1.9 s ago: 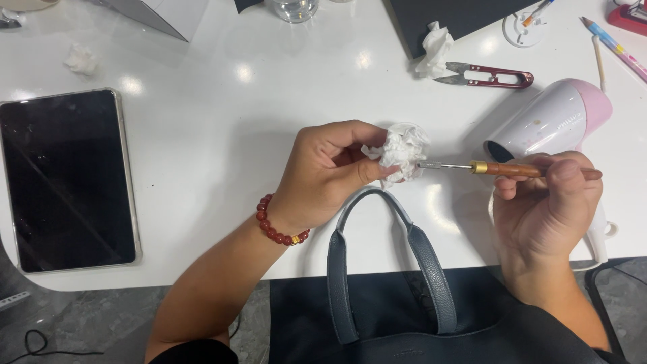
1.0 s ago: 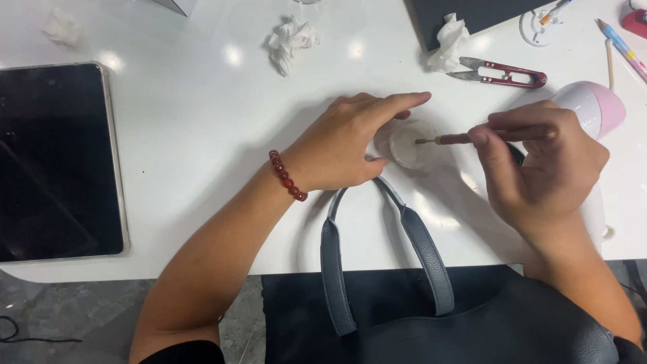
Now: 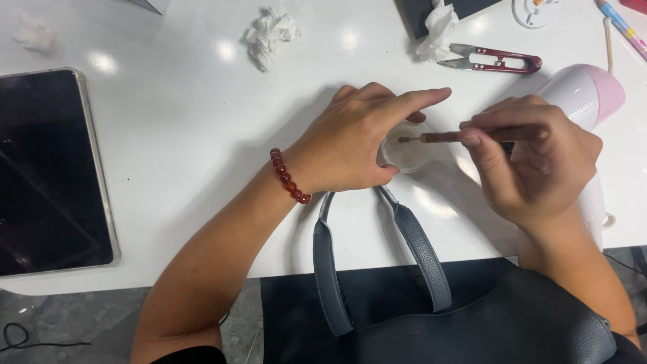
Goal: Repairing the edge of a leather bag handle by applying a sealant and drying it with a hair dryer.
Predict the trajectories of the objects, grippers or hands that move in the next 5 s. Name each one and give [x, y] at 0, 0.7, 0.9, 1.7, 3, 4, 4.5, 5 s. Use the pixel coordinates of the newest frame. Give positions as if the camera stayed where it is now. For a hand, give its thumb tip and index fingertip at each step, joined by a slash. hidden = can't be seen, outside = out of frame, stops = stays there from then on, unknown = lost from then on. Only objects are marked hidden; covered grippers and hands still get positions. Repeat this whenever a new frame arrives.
wooden-handled edge applicator: [467, 135] [455, 143] [455, 143] [463, 147] [488, 135] [550, 159] [564, 165] [543, 244]
dark leather handbag: [406, 306] [406, 306] [406, 306] [406, 306] [406, 306] [406, 306] [404, 320] [405, 315]
small clear plastic cup of sealant: [405, 147] [405, 149] [406, 149] [406, 147] [410, 145] [394, 124] stops
left hand: [396, 168]/[447, 99] [393, 170]/[443, 95] [394, 170]/[442, 100] [395, 169]/[438, 100] [406, 171]/[448, 95] [324, 271]/[331, 240] [344, 291]/[351, 274] [345, 298]/[340, 304]
right hand: [460, 128]/[484, 120] [443, 141]/[465, 133] [441, 145]/[461, 138] [456, 137]/[475, 130] [505, 125]/[525, 118] unknown

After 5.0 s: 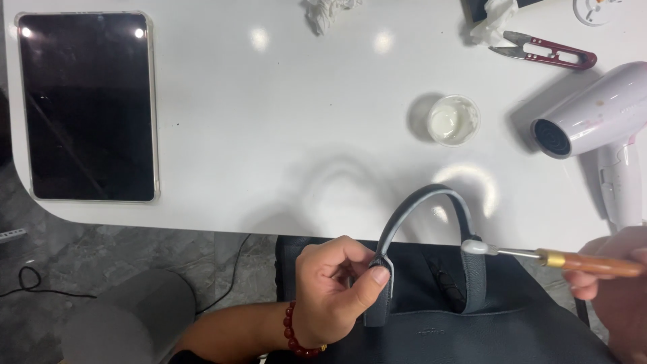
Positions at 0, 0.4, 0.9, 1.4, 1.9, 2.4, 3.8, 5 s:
wooden-handled edge applicator: [561, 260] [504, 285] [487, 282] [491, 267] [504, 252] [484, 270] [486, 267] [483, 248]
left hand: [383, 268]/[375, 274] [386, 268]/[372, 278] [384, 269]/[369, 278] [387, 273]/[367, 278] [385, 280]/[363, 286] [383, 275]/[363, 282] [381, 277]/[357, 284] [377, 276]/[358, 284]
right hand: [642, 274]/[633, 268] [554, 300]/[561, 279] [530, 299]/[527, 281] [540, 289]/[541, 267] [552, 279]/[554, 256] [529, 295]/[532, 273] [534, 296]/[541, 272] [528, 280]/[539, 263]

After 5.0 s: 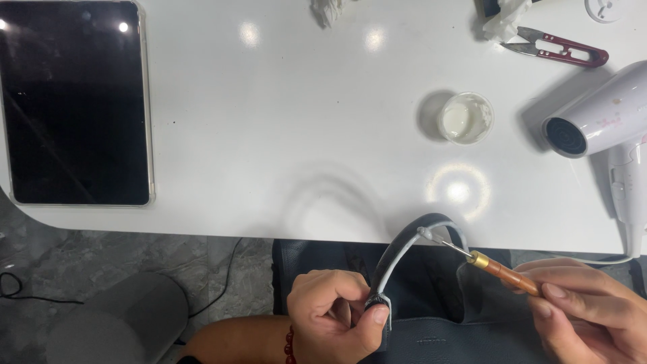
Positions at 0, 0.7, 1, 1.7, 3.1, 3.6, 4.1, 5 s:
wooden-handled edge applicator: [490, 267] [496, 265] [561, 269] [587, 267] [553, 200] [552, 200] [549, 194] [543, 196]
dark leather handbag: [430, 308] [433, 309] [434, 314] [445, 329] [445, 319] [447, 319] stops
left hand: [383, 303]/[364, 311] [379, 300]/[358, 309] [377, 300]/[355, 309] [376, 299]/[368, 303] [382, 286]/[378, 282] [378, 286]/[377, 280] [379, 288]/[376, 285] [382, 290]/[380, 286]
right hand: [537, 300]/[550, 285] [544, 298]/[560, 283] [604, 312]/[611, 289] [625, 261]/[626, 248] [602, 194]/[583, 160] [606, 193]/[585, 156] [613, 184]/[584, 152] [610, 173]/[578, 147]

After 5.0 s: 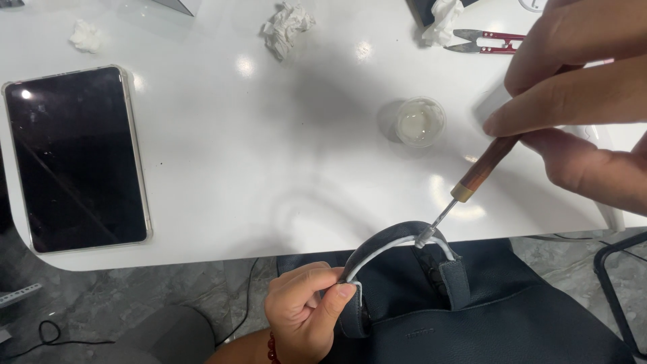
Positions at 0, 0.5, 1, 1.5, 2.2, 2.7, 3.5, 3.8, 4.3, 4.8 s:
wooden-handled edge applicator: [481, 171] [493, 167] [469, 169] [503, 166] [506, 169] [482, 172] [474, 263] [450, 292] [442, 278] [443, 269]
dark leather handbag: [418, 301] [415, 303] [414, 302] [413, 302] [415, 303] [414, 302] [397, 302] [393, 299] stops
left hand: [350, 280]/[349, 277] [351, 281]/[350, 277] [352, 282]/[350, 278] [351, 282]/[349, 279] [352, 281]/[352, 279] [351, 283]/[351, 281] [348, 278]/[338, 293] [345, 278]/[335, 291] [345, 283]/[327, 302] [344, 283]/[324, 302]
right hand: [536, 141]/[499, 121] [553, 137]/[511, 118] [524, 138]/[486, 121] [546, 138]/[522, 114] [551, 137]/[527, 119] [555, 131]/[506, 122] [505, 285]/[499, 258] [477, 308]/[472, 287] [463, 295]/[462, 276] [463, 287]/[465, 270]

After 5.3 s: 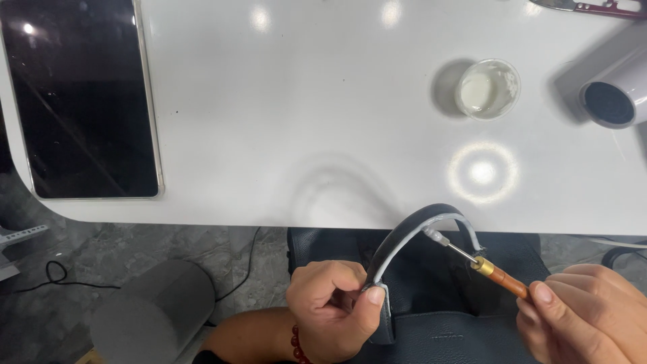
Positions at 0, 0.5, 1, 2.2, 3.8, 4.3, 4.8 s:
wooden-handled edge applicator: [495, 273] [486, 280] [490, 274] [504, 262] [594, 225] [555, 263] [554, 255]
dark leather handbag: [443, 306] [447, 305] [449, 305] [453, 305] [462, 299] stops
left hand: [380, 284]/[356, 301] [381, 282]/[358, 298] [381, 283]/[355, 300] [379, 281]/[356, 299] [393, 281]/[371, 296] [392, 289]/[368, 303] [390, 288]/[364, 306]
right hand: [513, 293]/[526, 283] [508, 296]/[523, 284] [509, 293]/[524, 282] [524, 285]/[538, 276] outside [622, 289]/[608, 281] [631, 291]/[606, 277]

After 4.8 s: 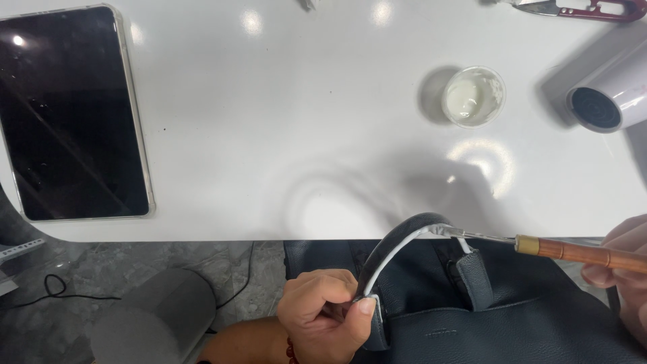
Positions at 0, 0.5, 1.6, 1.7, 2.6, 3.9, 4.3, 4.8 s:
wooden-handled edge applicator: [546, 249] [539, 252] [543, 253] [537, 254] [539, 250] [541, 250] [541, 248] [556, 259]
right hand: [623, 283]/[598, 270] [621, 282]/[600, 271] [611, 281]/[597, 274] [618, 275]/[596, 269] [624, 277]/[602, 265] [612, 265]/[602, 265] [619, 267]/[603, 263] [602, 278]/[605, 278]

